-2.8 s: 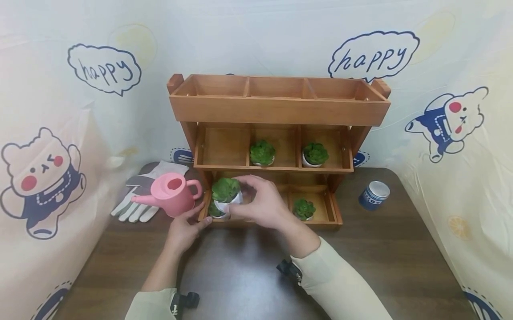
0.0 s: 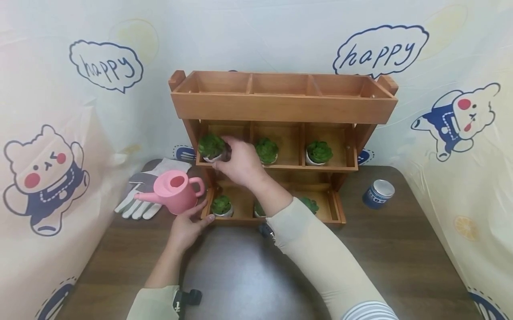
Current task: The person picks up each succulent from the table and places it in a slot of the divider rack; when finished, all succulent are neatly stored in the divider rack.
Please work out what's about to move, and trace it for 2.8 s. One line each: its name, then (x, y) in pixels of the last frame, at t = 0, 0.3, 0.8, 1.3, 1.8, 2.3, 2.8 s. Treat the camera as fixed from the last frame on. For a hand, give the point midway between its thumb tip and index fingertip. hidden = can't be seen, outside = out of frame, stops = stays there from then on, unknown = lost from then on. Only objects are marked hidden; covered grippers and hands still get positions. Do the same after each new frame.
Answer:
right hand: (208, 150) (209, 152) (210, 151) (210, 152) (215, 157) (222, 167) (232, 179)

